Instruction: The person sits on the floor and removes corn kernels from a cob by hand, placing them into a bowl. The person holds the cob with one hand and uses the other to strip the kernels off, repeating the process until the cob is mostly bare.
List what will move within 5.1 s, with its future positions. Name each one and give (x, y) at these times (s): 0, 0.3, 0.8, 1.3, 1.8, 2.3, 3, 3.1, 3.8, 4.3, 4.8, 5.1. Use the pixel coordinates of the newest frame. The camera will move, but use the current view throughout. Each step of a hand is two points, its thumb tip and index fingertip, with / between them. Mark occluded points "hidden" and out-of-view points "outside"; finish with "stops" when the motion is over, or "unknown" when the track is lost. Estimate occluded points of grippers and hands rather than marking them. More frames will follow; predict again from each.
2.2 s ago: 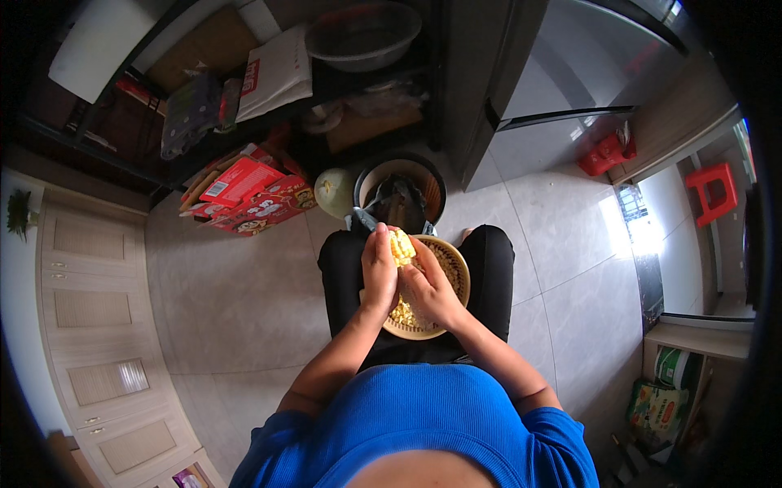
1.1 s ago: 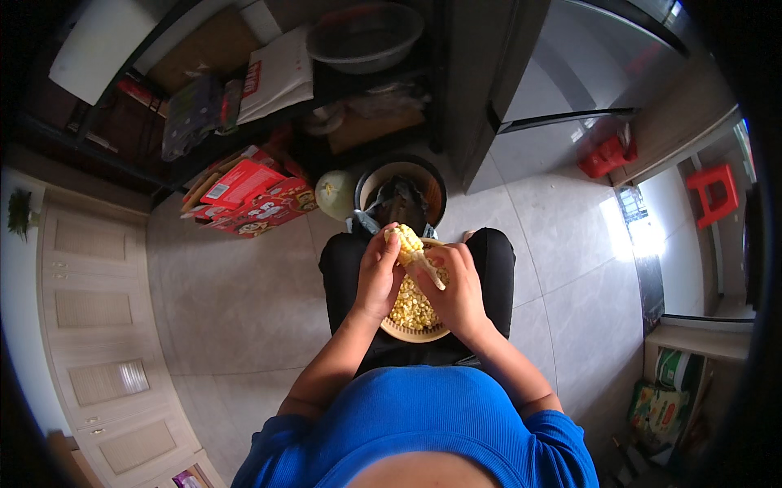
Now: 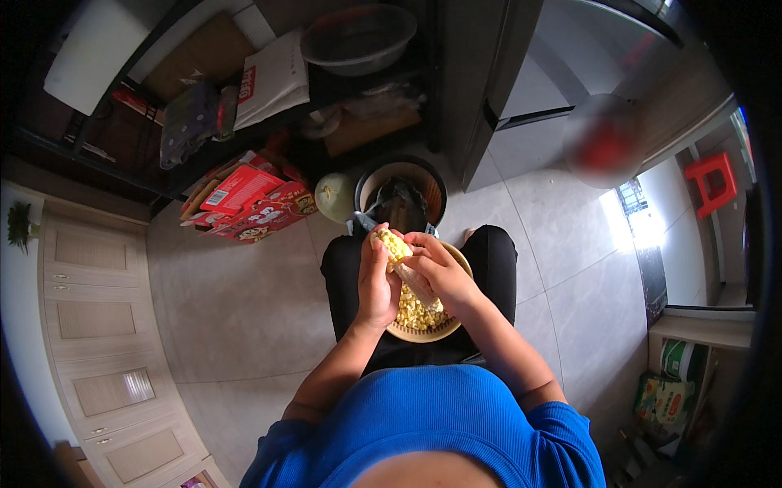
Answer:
partly shelled corn cob: (408, 267) (405, 262) (408, 276) (417, 253) (434, 274) (429, 246) (426, 239) (426, 239) (418, 234) (421, 240) stops
left hand: (375, 244)/(387, 226) (375, 240)/(389, 225) (367, 234)/(393, 230) (374, 239)/(400, 238) (409, 260)/(418, 255) (404, 254)/(419, 247) (402, 252)/(413, 249) (401, 252)/(413, 248) (429, 287)/(405, 233) (428, 292)/(409, 238) (424, 292)/(415, 241) (428, 295)/(417, 248)
right hand: (408, 258)/(403, 239) (397, 272)/(400, 240) (402, 259)/(403, 244) (433, 276)/(432, 247) (462, 272)/(461, 251) (430, 278)/(430, 268) (434, 273)/(430, 262) (434, 273)/(431, 262) (434, 277)/(435, 266) (433, 278)/(435, 269) (433, 287)/(432, 271) (431, 284)/(434, 273)

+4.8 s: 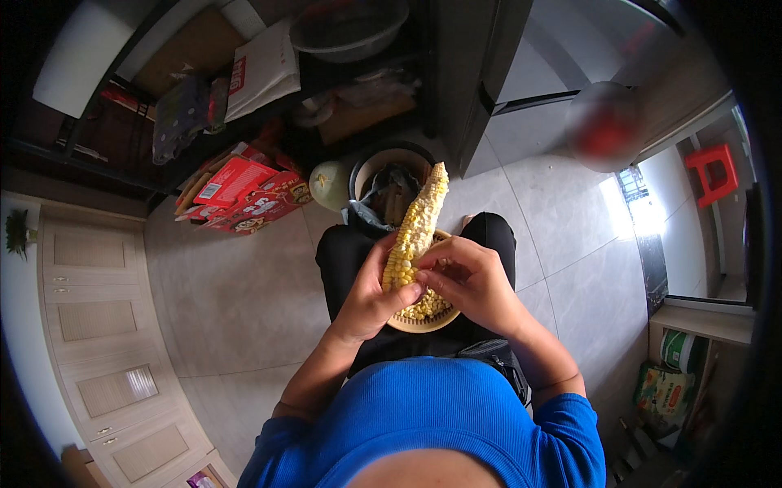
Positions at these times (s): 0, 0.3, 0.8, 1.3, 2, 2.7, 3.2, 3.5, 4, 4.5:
partly shelled corn cob: (415, 229) (415, 235) (422, 237) (419, 233) (417, 235) (400, 237) (421, 254) (423, 254) (419, 256) (398, 265)
left hand: (418, 284)/(408, 230) (422, 287)/(411, 238) (421, 287)/(423, 246) (418, 284)/(423, 249) (420, 284)/(425, 256) (370, 259)/(411, 267) (385, 252)/(422, 287) (386, 243)/(421, 277) (390, 247)/(420, 273) (369, 256)/(395, 281)

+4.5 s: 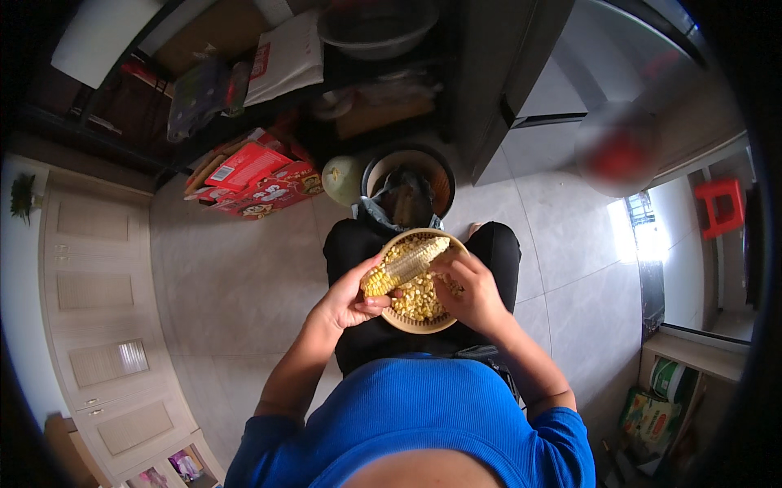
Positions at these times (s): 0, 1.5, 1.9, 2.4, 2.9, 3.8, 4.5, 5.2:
left hand: (378, 254)/(401, 281) (386, 221)/(396, 232) (388, 217)/(398, 227) (390, 217)/(398, 229) (392, 216)/(398, 231) (379, 217)/(392, 226) (381, 219)/(395, 232) (384, 220)/(398, 232)
right hand: (435, 287)/(432, 271) (413, 262)/(415, 254) (417, 256)/(413, 249) (412, 262)/(415, 251) (407, 261)/(411, 252) (425, 262)/(419, 260) (403, 266)/(414, 234) (403, 270)/(415, 234)

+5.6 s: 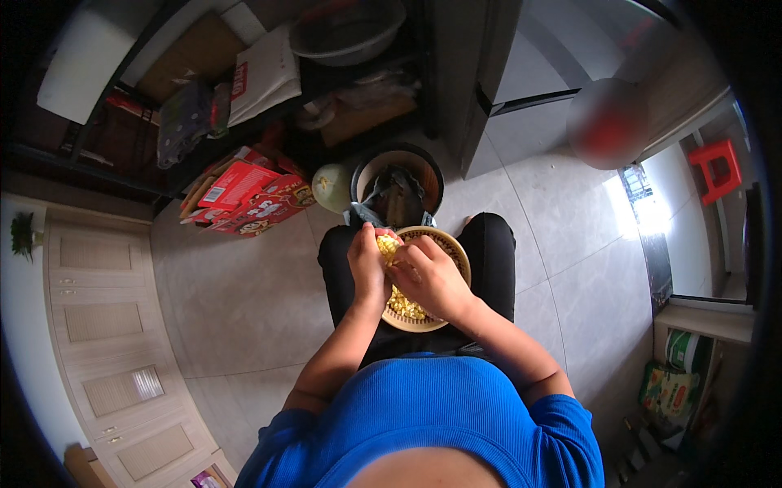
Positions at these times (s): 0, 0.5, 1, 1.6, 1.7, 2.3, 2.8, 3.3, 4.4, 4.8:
partly shelled corn cob: (398, 267) (401, 282) (407, 276) (406, 277) (407, 279) (406, 279) (407, 278) (408, 271) (420, 271) (414, 263)
left hand: (366, 224)/(384, 234) (363, 222)/(376, 233) (369, 219)/(388, 229) (367, 222)/(386, 231) (368, 221)/(385, 230) (371, 217)/(387, 229) (370, 220)/(388, 234) (370, 219)/(386, 227) (388, 241)/(416, 236) (380, 234)/(409, 233)
right hand: (398, 271)/(400, 253) (411, 261)/(416, 254) (396, 251)/(396, 232) (388, 256)/(391, 230) (389, 258)/(393, 230) (398, 256)/(395, 229) (400, 259)/(394, 231) (408, 268)/(414, 233) (409, 268)/(423, 250) (407, 282)/(423, 248)

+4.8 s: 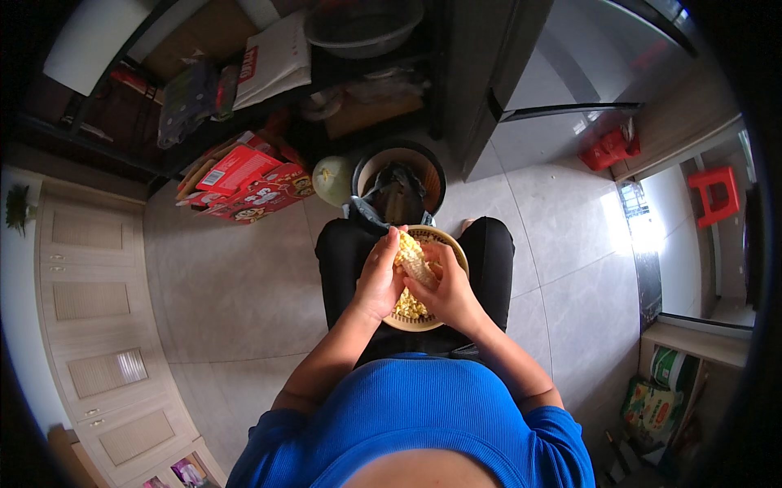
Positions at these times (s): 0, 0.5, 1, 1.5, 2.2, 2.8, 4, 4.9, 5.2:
partly shelled corn cob: (415, 262) (466, 258) (439, 256) (417, 259) (422, 261) (426, 267) stops
left hand: (383, 230)/(411, 231) (388, 228)/(394, 224) (409, 209)/(428, 200) (397, 225)/(403, 214) (396, 226)/(404, 212) (392, 224)/(407, 218) (411, 232)/(416, 219) stops
right hand: (407, 280)/(425, 247) (460, 249)/(461, 241) (444, 245)/(431, 235) (414, 250)/(426, 240) (424, 244)/(431, 234) (436, 240)/(431, 230) (422, 251)/(430, 244) (423, 250)/(432, 245) (419, 257)/(429, 241)

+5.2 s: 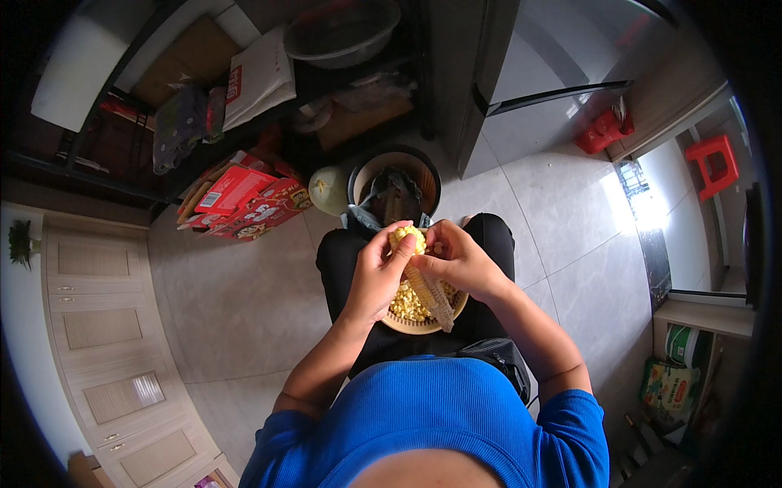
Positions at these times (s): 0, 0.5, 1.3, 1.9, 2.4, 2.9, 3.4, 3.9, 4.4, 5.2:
left hand: (409, 236)/(414, 225) (413, 233)/(415, 222) (404, 234)/(412, 223) (408, 235)/(411, 223) (400, 232)/(408, 223) (395, 232)/(408, 223) (387, 232)/(400, 216) (386, 236)/(400, 219) (390, 235)/(404, 217) (403, 239)/(406, 221)
right hand: (415, 262)/(425, 245) (412, 249)/(426, 240) (412, 260)/(425, 242) (413, 254)/(422, 239) (417, 258)/(423, 238) (422, 257)/(419, 236) (416, 246)/(421, 238) (416, 256)/(421, 241) (410, 253)/(424, 235) (408, 261)/(423, 235)

